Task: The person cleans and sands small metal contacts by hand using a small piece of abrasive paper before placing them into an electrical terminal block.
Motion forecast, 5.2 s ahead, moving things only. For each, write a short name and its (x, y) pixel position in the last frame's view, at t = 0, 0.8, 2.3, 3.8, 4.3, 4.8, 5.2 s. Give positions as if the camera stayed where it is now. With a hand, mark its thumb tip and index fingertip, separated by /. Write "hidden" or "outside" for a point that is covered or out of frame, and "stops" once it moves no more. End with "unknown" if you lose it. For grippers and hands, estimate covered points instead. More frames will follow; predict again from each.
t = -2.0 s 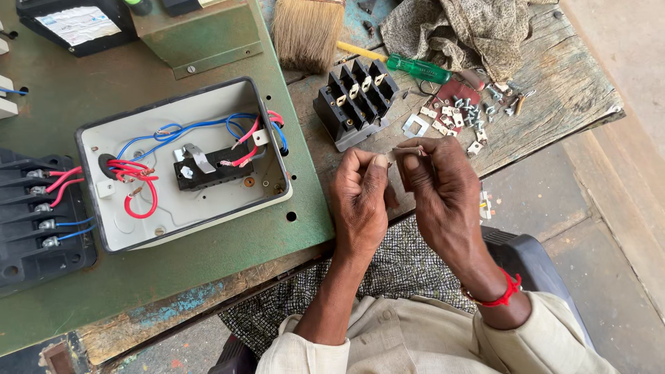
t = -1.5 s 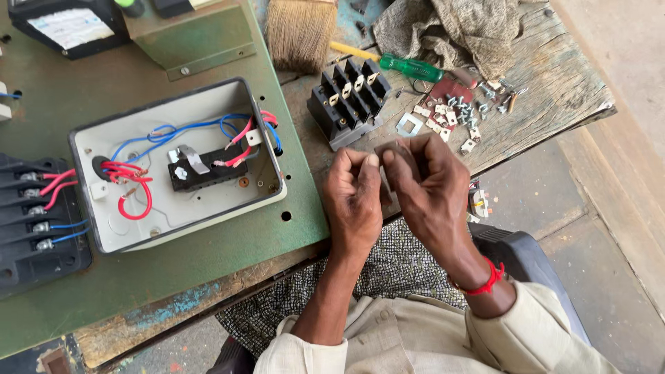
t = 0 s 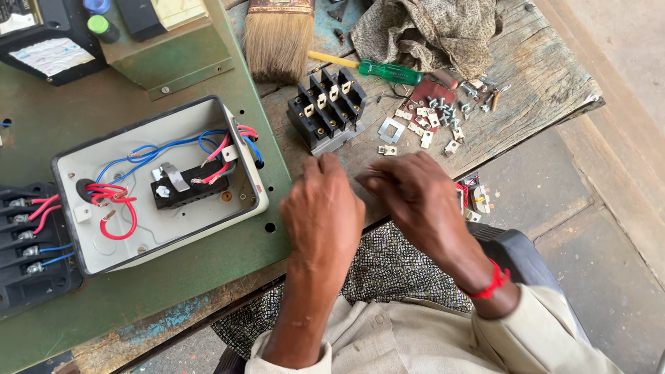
left hand: (339, 181)/(330, 168) (338, 181)/(332, 171) (347, 188)/(352, 170) (350, 191)/(349, 168) (350, 190)/(350, 170) stops
right hand: (374, 185)/(374, 171) (394, 163)/(399, 152) (369, 185)/(366, 172) (373, 192)/(370, 183) (368, 182)/(368, 175) (373, 198)/(370, 186) (372, 198)/(372, 189)

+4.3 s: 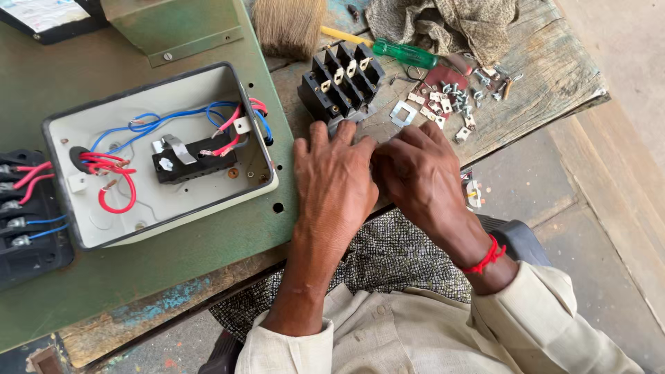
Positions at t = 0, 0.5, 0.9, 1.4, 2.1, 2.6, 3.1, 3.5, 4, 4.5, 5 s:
small reddish abrasive paper: (373, 166) (382, 162) (382, 162) (381, 162) (388, 163) (387, 160) (376, 153) (372, 154) (379, 154) (376, 154) (389, 163)
small metal contact: hidden hidden hidden (395, 178) (392, 156) (390, 148) hidden hidden hidden hidden hidden
left hand: (361, 173)/(362, 152) (363, 174)/(364, 155) (363, 175)/(364, 155) (362, 172)/(365, 151) (376, 165)/(377, 137) (373, 166)/(376, 139) (362, 169)/(367, 152) (359, 171)/(364, 148) (362, 172)/(366, 160) (360, 172)/(363, 161) (369, 178)/(377, 135)
right hand: (380, 166)/(381, 159) (386, 182)/(384, 170) (385, 182)/(386, 172) (393, 186)/(389, 170) (404, 161)/(398, 152) (402, 157)/(400, 142) (381, 164)/(378, 150) (376, 166)/(376, 155) (389, 175)/(385, 162) (379, 171)/(381, 155) (409, 156)/(410, 144)

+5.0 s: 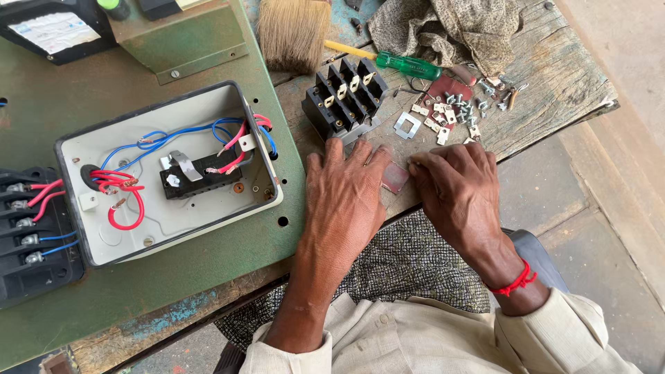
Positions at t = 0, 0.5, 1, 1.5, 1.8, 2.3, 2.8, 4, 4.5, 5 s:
small reddish abrasive paper: (394, 177) (392, 179) (384, 181) (391, 153) (401, 158) (418, 154) (422, 149) (411, 142) (419, 161) (412, 147)
left hand: (374, 192)/(382, 149) (373, 190)/(379, 160) (366, 168)/(371, 151) (398, 162)/(389, 138) (387, 164)/(388, 132) (385, 161)/(384, 145) (405, 161)/(384, 126) (392, 147)/(404, 157) (402, 149)/(414, 149) (394, 148)/(403, 154)
right hand: (414, 169)/(415, 157) (407, 186)/(405, 164) (387, 200)/(398, 171) (399, 183)/(408, 158) (417, 171)/(420, 152) (437, 159)/(456, 118) (438, 156)/(445, 130) (433, 165)/(502, 109) (436, 152)/(437, 137) (449, 156)/(485, 145)

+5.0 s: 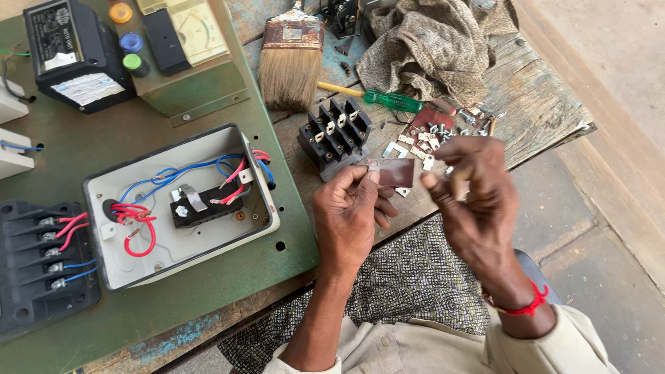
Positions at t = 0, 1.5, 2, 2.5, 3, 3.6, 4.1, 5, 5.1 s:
small reddish abrasive paper: (393, 172) (386, 182) (390, 185) (406, 176) (396, 177) (404, 177) (390, 174) (392, 186) (395, 183)
left hand: (377, 174)/(386, 179) (387, 184)/(376, 144) (386, 183)/(353, 129) (398, 190)/(393, 170) (387, 184)/(392, 191) (390, 183)/(396, 185) (377, 179)/(385, 179) (384, 189)/(388, 190) (390, 192)/(397, 194)
right hand: (423, 178)/(450, 167) (400, 198)/(434, 180) (387, 206)/(402, 162) (415, 171)/(410, 169) (389, 225)/(445, 121) (415, 180)/(424, 146) (378, 232)/(437, 131) (411, 183)/(403, 178) (415, 179)/(407, 174)

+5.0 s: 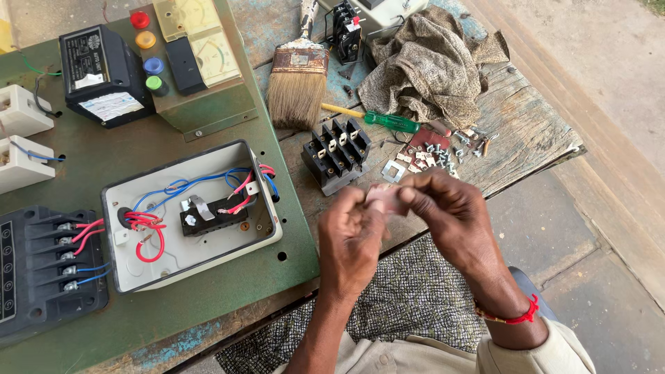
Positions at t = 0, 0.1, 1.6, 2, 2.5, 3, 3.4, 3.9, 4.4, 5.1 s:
small reddish abrasive paper: (387, 199) (389, 197) (381, 205) (374, 208) (367, 204) (435, 179) (408, 194) (396, 199) hidden hidden
left hand: (379, 203)/(382, 203) (384, 205)/(391, 207) (390, 205)/(391, 188) (365, 206)/(365, 196) (356, 212)/(358, 185) (379, 214)/(383, 184) (387, 216)/(381, 203) (387, 219)/(381, 212) (384, 219)/(382, 216) (383, 215)/(380, 216)
right hand: (404, 197)/(397, 193) (407, 193)/(400, 189) (402, 213)/(395, 205) (397, 207)/(399, 192) (412, 201)/(403, 187) (434, 182)/(442, 174) (411, 201)/(413, 177) (397, 205)/(401, 188) (392, 205)/(405, 203) (393, 208)/(406, 208)

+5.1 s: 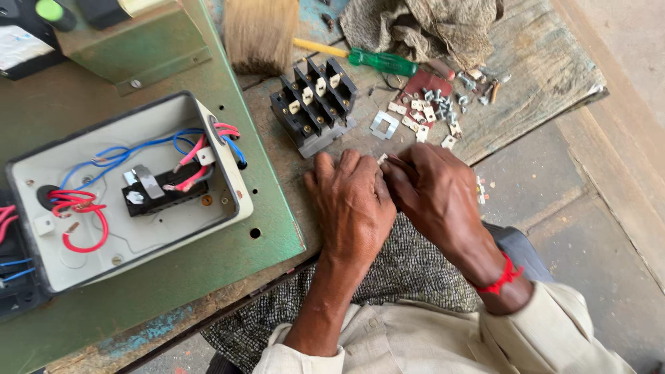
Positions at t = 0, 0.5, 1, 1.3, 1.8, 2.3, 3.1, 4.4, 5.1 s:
small reddish abrasive paper: hidden hidden hidden hidden (412, 167) (403, 148) (394, 163) (393, 153) (372, 144)
small metal contact: (382, 159) (382, 159) (381, 159) (381, 159) (385, 163) (381, 169) (372, 171) hidden hidden
left hand: (376, 177)/(373, 179) (377, 178)/(373, 179) (376, 179)/(373, 177) (375, 175)/(372, 173) (379, 175)/(373, 159) (379, 175)/(375, 162) (382, 170)/(378, 163) (373, 176)/(370, 167) (370, 177)/(370, 171)
right hand: (388, 169)/(403, 168) (386, 164)/(401, 162) (387, 164)/(402, 165) (388, 168)/(403, 168) (418, 168)/(416, 146) (394, 154)/(397, 133) (394, 181)/(392, 175) (389, 161)/(404, 163) (382, 153)/(389, 155)

